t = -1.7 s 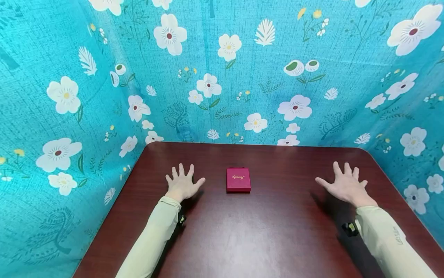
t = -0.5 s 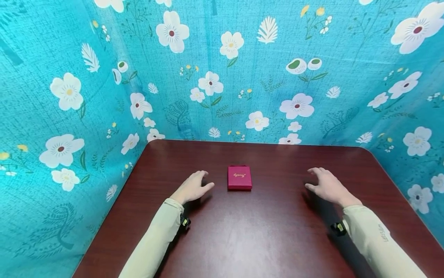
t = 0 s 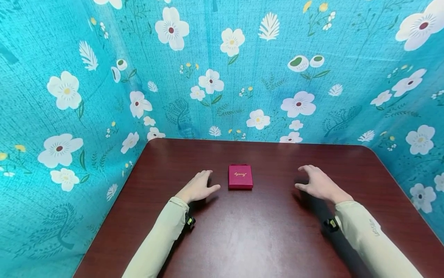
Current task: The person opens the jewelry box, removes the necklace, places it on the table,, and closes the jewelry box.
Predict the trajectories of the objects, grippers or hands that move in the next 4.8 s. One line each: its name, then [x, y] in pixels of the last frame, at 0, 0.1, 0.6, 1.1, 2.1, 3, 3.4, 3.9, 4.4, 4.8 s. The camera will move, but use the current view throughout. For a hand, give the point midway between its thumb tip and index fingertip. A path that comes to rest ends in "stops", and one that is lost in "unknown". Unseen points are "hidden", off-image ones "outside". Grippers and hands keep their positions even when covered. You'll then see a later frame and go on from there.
left hand: [219, 179] [221, 179] [225, 180] [231, 181] [235, 181] [236, 180] [236, 181] [237, 179] stops
right hand: [301, 178] [299, 177] [285, 175] [268, 176] [251, 175] stops

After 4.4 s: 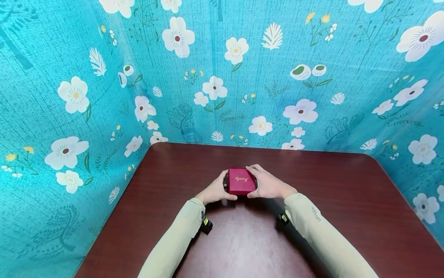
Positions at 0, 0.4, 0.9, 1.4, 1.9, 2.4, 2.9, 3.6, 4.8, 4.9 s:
red jewelry box lid with gold lettering: [241, 181] [242, 180] [243, 180] [242, 179] [241, 179] [241, 178] [242, 180] [251, 178] [275, 180] [277, 180]
right hand: [250, 182] [250, 181] [251, 182] [250, 181] [250, 181] [250, 180] [250, 182] [259, 180] [284, 183] [286, 182]

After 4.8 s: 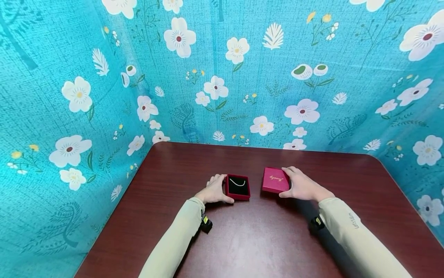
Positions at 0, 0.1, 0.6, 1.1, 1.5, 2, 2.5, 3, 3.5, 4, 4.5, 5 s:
red jewelry box lid with gold lettering: [276, 180] [277, 180] [287, 182] [293, 182] [297, 184] [302, 187] [311, 188] [316, 189] stops
right hand: [285, 183] [287, 182] [297, 185] [304, 184] [308, 186] [312, 190] [321, 189] [326, 193] [326, 194] [313, 183] [286, 175] [263, 179]

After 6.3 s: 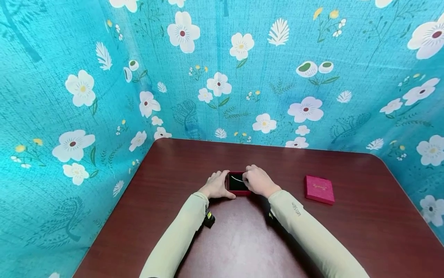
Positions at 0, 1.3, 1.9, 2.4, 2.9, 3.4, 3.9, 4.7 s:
right hand: [250, 183] [249, 181] [249, 180] [247, 175] [248, 176] [248, 172] stops

